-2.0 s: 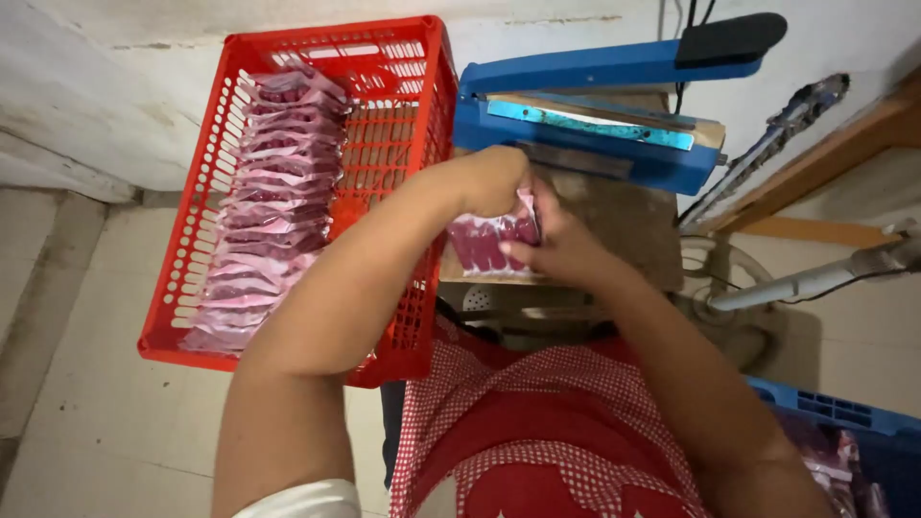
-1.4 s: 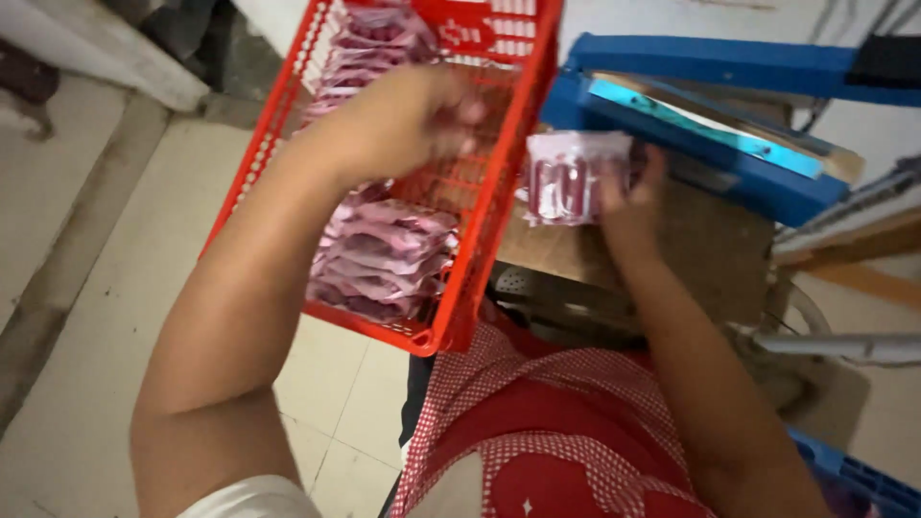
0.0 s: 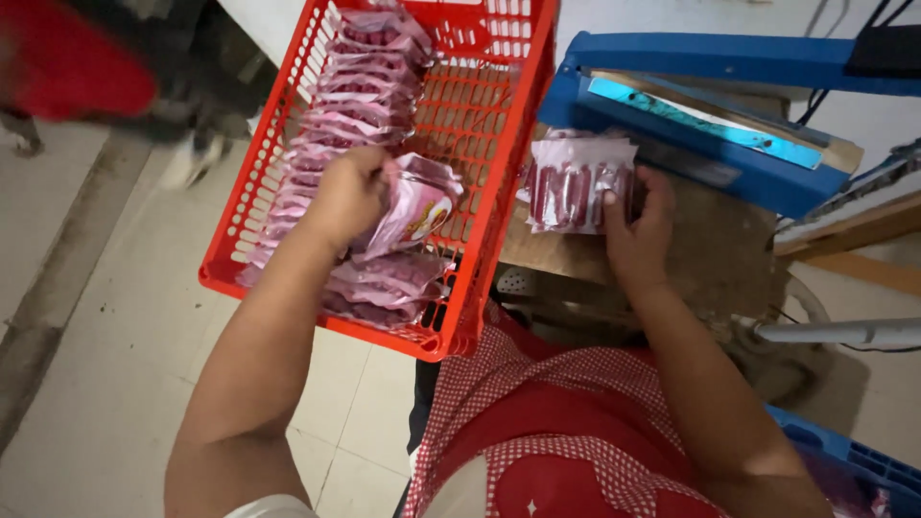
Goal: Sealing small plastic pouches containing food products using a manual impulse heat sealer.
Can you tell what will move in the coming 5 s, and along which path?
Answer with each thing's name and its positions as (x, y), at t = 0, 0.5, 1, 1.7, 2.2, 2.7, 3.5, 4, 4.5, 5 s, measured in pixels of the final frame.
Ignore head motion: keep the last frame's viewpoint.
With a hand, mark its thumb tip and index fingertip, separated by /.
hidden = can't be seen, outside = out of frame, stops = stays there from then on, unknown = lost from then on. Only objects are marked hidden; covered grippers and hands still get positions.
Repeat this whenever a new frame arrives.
pink sausage pouch: (417, 204) (459, 145) (707, 231) (768, 249) (833, 238) (801, 235) (820, 257) (777, 235) (751, 174) (746, 136)
pink sausage pouch: (403, 207) (440, 141) (671, 233) (712, 236) (769, 244) (736, 225) hidden hidden hidden hidden
pink sausage pouch: (391, 210) (428, 144) (644, 238) (681, 238) (746, 225) (700, 211) hidden hidden (722, 232) (722, 232)
left hand: (390, 186)/(398, 181) (387, 91)/(402, 91) (685, 166)/(690, 170) (720, 171)/(710, 173) (791, 218)/(740, 184) (694, 254)/(705, 227) (791, 247)/(793, 217) (742, 198)/(732, 188) (698, 126)/(702, 133) (698, 128)/(660, 135)
right hand: (609, 197)/(641, 172) (656, 191)/(678, 163) (617, 274)/(738, 215) (739, 274)/(786, 241) (775, 256)/(806, 231) (775, 263)/(785, 241) (839, 263)/(845, 230) (772, 265)/(777, 231) (764, 178)/(767, 167) (749, 149)/(747, 151)

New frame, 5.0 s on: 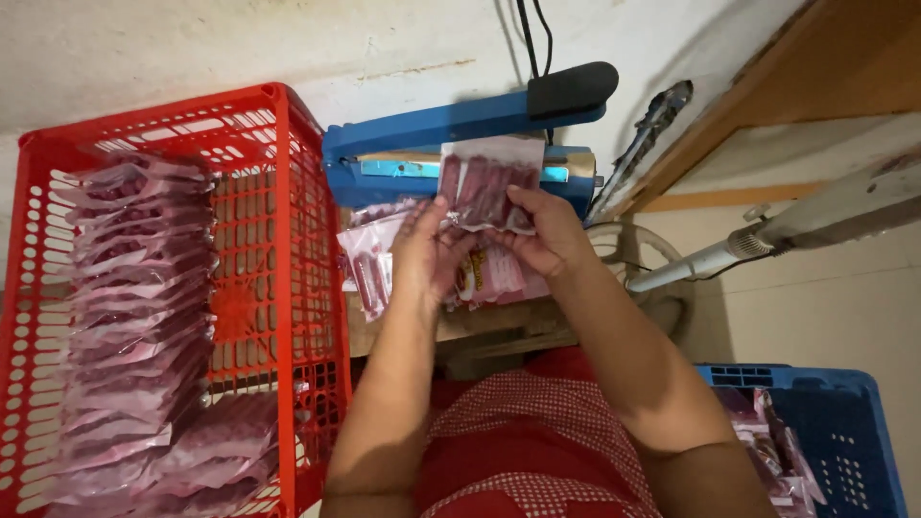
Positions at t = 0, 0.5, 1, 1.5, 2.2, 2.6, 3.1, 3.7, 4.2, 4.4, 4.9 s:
blue heat sealer lever with black grip: (472, 117) (472, 117) (472, 117) (463, 133) (467, 131) (464, 122) (465, 140) (473, 117) stops
pink sausage pouch: (489, 183) (485, 183) (480, 180) (476, 175) (479, 176) (478, 169) (472, 170) (483, 180) (541, 258) (626, 287) (701, 335)
pink sausage pouch: (497, 273) (497, 273) (497, 273) (497, 273) (497, 273) (497, 273) (497, 273) (497, 273) (497, 273) (497, 273) (496, 253)
left hand: (445, 191)/(430, 196) (473, 196)/(471, 200) (470, 199)/(468, 192) (473, 198)/(468, 193) (474, 199)/(471, 194) (474, 198)/(470, 194) (475, 198)/(471, 193) (476, 199)/(474, 193) (584, 264)/(564, 231) (563, 309)/(547, 253) (533, 282)/(534, 264)
right hand: (503, 187)/(508, 184) (509, 185)/(518, 193) (613, 37)/(614, 25) (583, 90)/(589, 59) (593, 89)/(582, 54) (578, 61)/(584, 18) (589, 108)/(565, 66) (624, 36)/(603, 36) (615, 220)/(595, 225) (688, 254)/(663, 252) (729, 314)/(725, 299)

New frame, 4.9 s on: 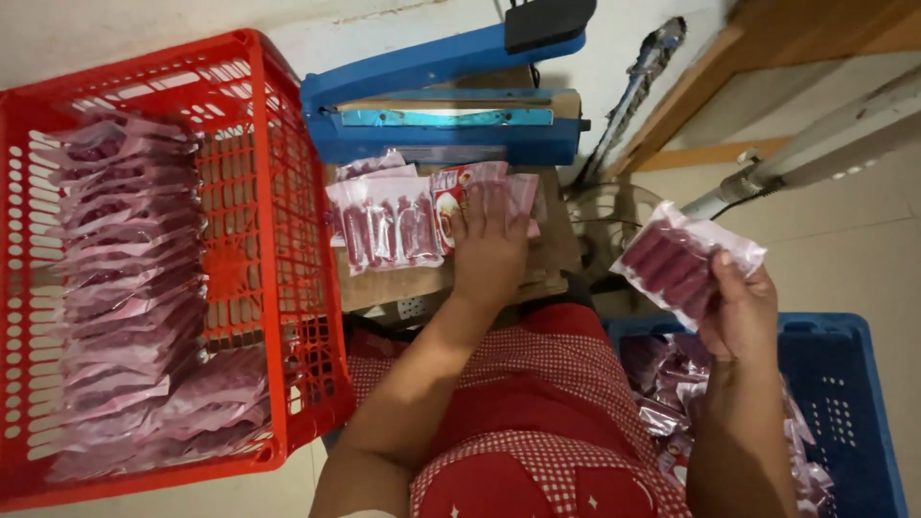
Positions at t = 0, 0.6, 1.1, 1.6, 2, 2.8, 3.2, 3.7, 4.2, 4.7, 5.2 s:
blue heat sealer lever with black grip: (449, 58) (449, 58) (449, 58) (449, 58) (449, 58) (449, 58) (449, 58) (449, 58) (446, 70) (440, 83) (441, 63)
pink sausage pouch: (684, 266) (526, 237) (456, 221) stops
pink sausage pouch: hidden (368, 188) (339, 174) (309, 208) hidden (421, 139) (428, 126) (424, 107) (420, 88) (420, 73) (446, 88)
pink sausage pouch: (482, 204) (365, 199) (358, 200) stops
left hand: (522, 234)/(523, 215) (328, 147)/(335, 154) (342, 160)/(356, 145) (374, 159)/(386, 150) (432, 217)/(449, 188) (453, 150)/(453, 152) (450, 146)/(451, 151) (448, 139)/(458, 140) (451, 140)/(454, 134) stops
right hand: (719, 257)/(716, 243) (552, 197)/(549, 208) (467, 184)/(477, 144) (450, 200)/(453, 179) (472, 175)/(472, 143) (519, 140)/(527, 125) (503, 146)/(512, 140) (595, 42)/(589, 53) (549, 2)/outside (567, 51)/(552, 6) outside

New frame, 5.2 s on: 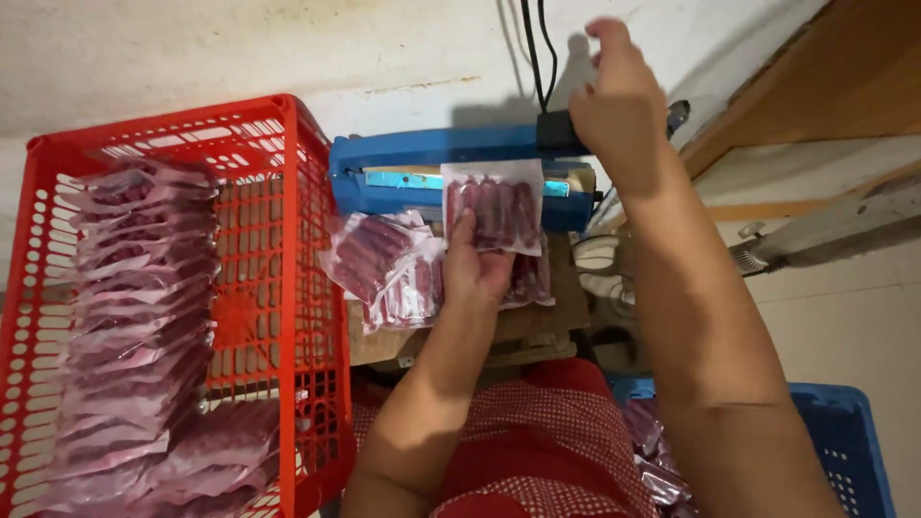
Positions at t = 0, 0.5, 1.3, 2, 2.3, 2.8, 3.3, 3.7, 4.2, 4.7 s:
pink sausage pouch: (492, 206) (492, 214) (491, 212) (496, 211) (511, 251) (502, 262) (540, 271) stops
pink sausage pouch: (371, 255) (371, 255) (371, 255) (371, 255) (371, 255) (364, 258) (371, 250) (454, 277) (465, 278) (493, 278)
left hand: (473, 211)/(470, 200) (470, 207)/(477, 197) (473, 208)/(477, 199) (474, 209)/(479, 207) (510, 274)/(507, 275) (382, 282)/(316, 278) (397, 287)/(319, 253) (441, 307)/(406, 261) (399, 289)/(396, 262) (484, 308)/(477, 270)
right hand: (590, 92)/(590, 35) (588, 127)/(575, 81) (599, 123)/(580, 86) (538, 224)/(559, 196) (542, 250)/(559, 222) (530, 277)/(542, 250) (509, 302)/(520, 266) (470, 298)/(473, 279) (501, 264)/(490, 255) (549, 253)/(522, 256)

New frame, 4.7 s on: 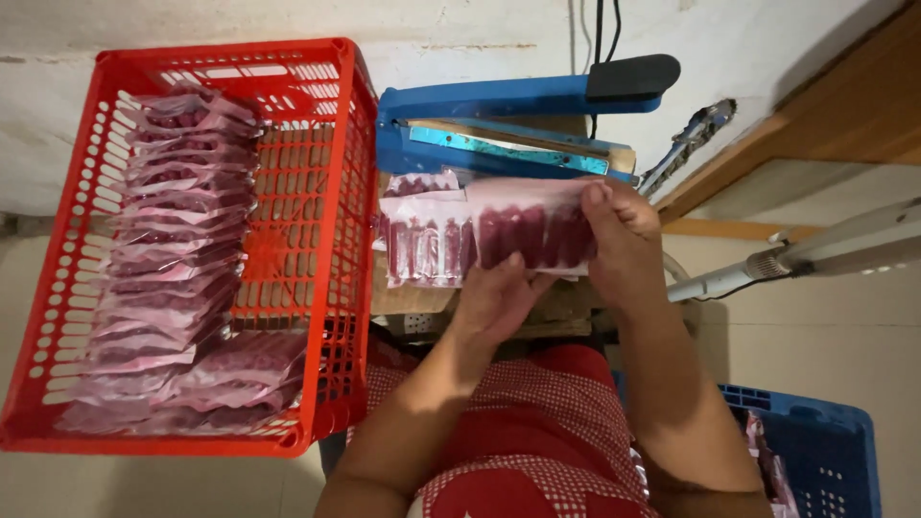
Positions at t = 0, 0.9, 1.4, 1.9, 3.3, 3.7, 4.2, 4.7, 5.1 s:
blue heat sealer lever with black grip: (527, 96) (527, 96) (523, 101) (512, 117) (517, 115) (520, 108) (527, 90) stops
pink sausage pouch: (530, 227) (542, 161) (540, 167) (539, 174) (541, 167) (544, 164) (547, 164) (547, 209) (539, 252)
left hand: (527, 239)/(524, 205) (533, 164)/(523, 161) (530, 170)/(520, 164) (529, 172)/(520, 169) (531, 167)/(526, 165) (532, 166)/(529, 162) (531, 156)/(530, 163) (556, 251)/(550, 250) (432, 233)/(381, 206)
right hand: (600, 189)/(571, 193) (670, 100)/(670, 86) (639, 50)/(653, 32) (632, 104)/(621, 67) (626, 94)/(620, 55) (638, 87)/(630, 50) (714, 106)/(690, 106) (579, 216)/(583, 199) (475, 251)/(483, 213)

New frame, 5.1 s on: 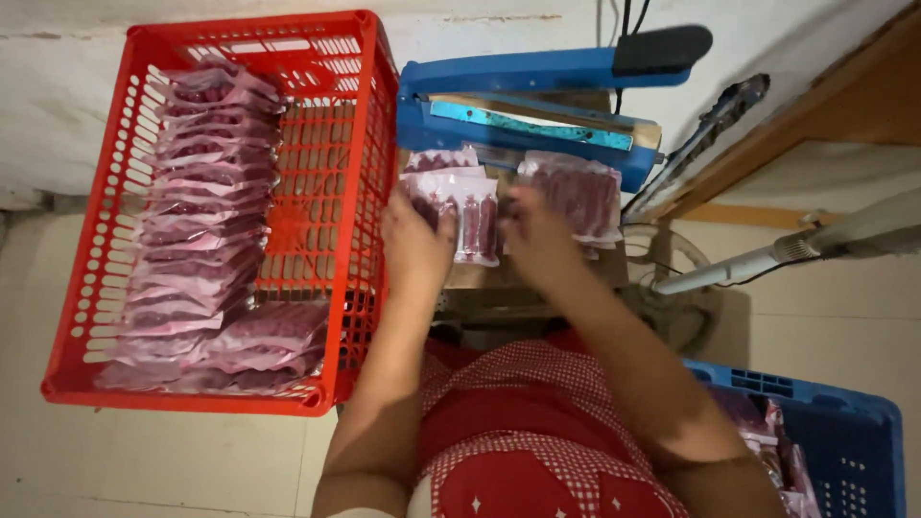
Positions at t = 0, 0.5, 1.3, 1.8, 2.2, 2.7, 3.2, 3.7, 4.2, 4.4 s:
blue heat sealer lever with black grip: (554, 68) (554, 68) (554, 68) (554, 68) (554, 68) (554, 68) (538, 89) (532, 91) (546, 66) (537, 84)
pink sausage pouch: (458, 217) (463, 210) (513, 176) (542, 170) (550, 151) (551, 142) (547, 153) stops
left hand: (453, 214)/(402, 187) (452, 221)/(435, 217) (436, 220)/(503, 212) (507, 193)/(499, 186) (524, 151)/(513, 158) (526, 148)/(522, 142) stops
right hand: (495, 232)/(504, 194) (461, 240)/(522, 166) (521, 216)/(529, 162) (579, 140)/(571, 147) (608, 109)/(611, 100) outside (661, 59)/(664, 28) (662, 79)/(641, 43) (694, 28)/outside (670, 63)/(657, 12)

